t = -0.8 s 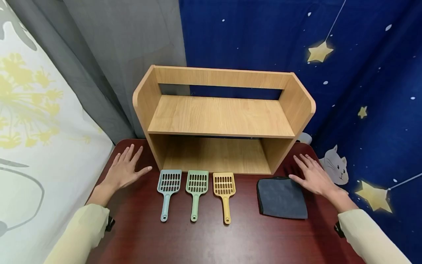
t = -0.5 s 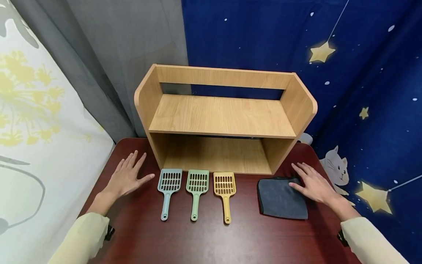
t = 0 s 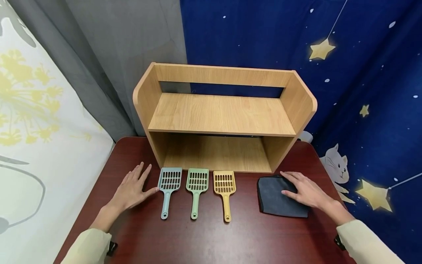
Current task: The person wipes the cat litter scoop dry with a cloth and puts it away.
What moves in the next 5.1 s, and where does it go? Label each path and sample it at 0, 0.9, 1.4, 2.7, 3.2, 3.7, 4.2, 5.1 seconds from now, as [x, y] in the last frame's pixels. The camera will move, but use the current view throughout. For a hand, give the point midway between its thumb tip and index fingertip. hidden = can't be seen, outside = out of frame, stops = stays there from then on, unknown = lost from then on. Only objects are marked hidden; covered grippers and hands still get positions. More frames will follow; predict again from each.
light blue litter scoop: [169, 186] [169, 186] [169, 186] [166, 185] [173, 172] [204, 169] [222, 170] [224, 173]
dark gray cloth with pink lining: [282, 197] [282, 197] [282, 197] [283, 193] [275, 184] [267, 176] [254, 166] [248, 175]
left hand: [149, 177] [161, 188] [165, 190] [152, 193] [160, 178] [189, 172] [206, 172] [213, 174]
right hand: [279, 183] [262, 183] [260, 184] [271, 173] [270, 166] [267, 160] [253, 154] [238, 164]

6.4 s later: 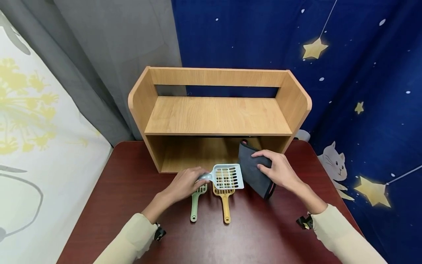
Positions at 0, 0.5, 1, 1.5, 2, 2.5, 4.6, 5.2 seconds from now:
light blue litter scoop: [220, 177] [226, 186] [226, 188] [225, 186] [227, 185] [219, 171] [230, 169] [222, 168]
dark gray cloth with pink lining: [256, 170] [239, 169] [233, 169] [236, 168] [234, 167] [253, 171] [231, 178] [255, 170]
left hand: [205, 178] [211, 186] [211, 187] [211, 185] [212, 183] [202, 172] [214, 172] [205, 171]
right hand: [251, 161] [238, 163] [233, 167] [233, 165] [232, 164] [251, 157] [237, 162] [256, 156]

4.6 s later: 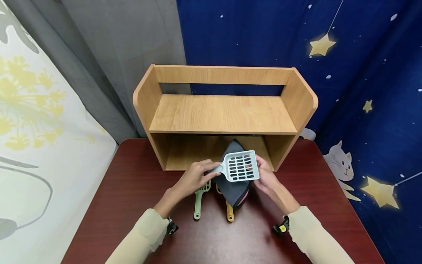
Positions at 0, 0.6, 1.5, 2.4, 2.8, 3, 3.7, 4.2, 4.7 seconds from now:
light blue litter scoop: [233, 167] [225, 167] [220, 161] [223, 161] [220, 161] [223, 161] [220, 162] [215, 161] [205, 137]
dark gray cloth with pink lining: [235, 176] [259, 169] [253, 173] [242, 179] [250, 172] [239, 178] [248, 175] [258, 173] [255, 179]
left hand: [217, 170] [209, 169] [205, 165] [210, 166] [206, 166] [211, 166] [206, 167] [199, 166] [188, 144]
right hand: [241, 160] [260, 154] [248, 168] [239, 171] [246, 166] [232, 172] [246, 167] [256, 166] [255, 169]

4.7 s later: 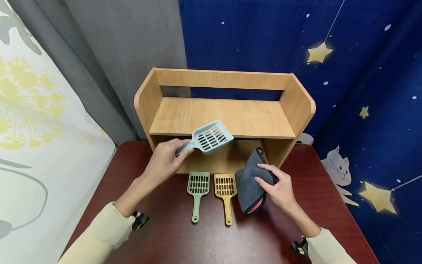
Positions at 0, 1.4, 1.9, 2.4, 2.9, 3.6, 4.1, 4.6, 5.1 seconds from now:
light blue litter scoop: [205, 140] [181, 106] stops
left hand: [188, 146] [170, 111] [171, 114] [176, 115] [177, 117] [182, 153] [189, 180] [189, 188] [190, 191]

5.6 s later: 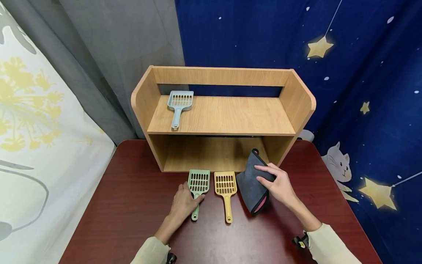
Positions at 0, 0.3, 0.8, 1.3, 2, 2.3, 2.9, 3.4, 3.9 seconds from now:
light green litter scoop: [198, 188] [198, 186] [196, 186] [198, 180] [217, 183] [225, 188] [234, 189] [230, 186] [231, 189]
dark gray cloth with pink lining: [255, 183] [254, 183] [254, 182] [255, 180] [256, 171] [250, 170] [230, 167] [245, 168] [238, 170]
left hand: [190, 190] [190, 191] [187, 188] [189, 182] [205, 186] [211, 188] [222, 190] stops
right hand: [253, 173] [252, 174] [253, 173] [254, 172] [254, 165] [247, 164] [227, 166] [244, 165] [236, 168]

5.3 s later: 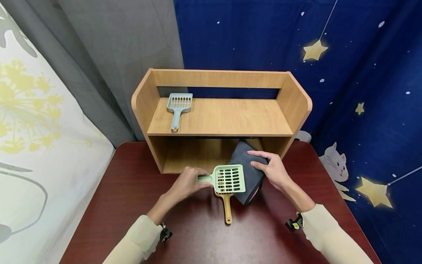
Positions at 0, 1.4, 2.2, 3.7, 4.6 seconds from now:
light green litter scoop: [222, 180] [218, 172] [226, 172] [220, 174] [222, 178]
dark gray cloth with pink lining: [247, 172] [247, 178] [229, 185] [252, 172] [235, 178]
right hand: [245, 158] [246, 160] [234, 166] [242, 158] [223, 167]

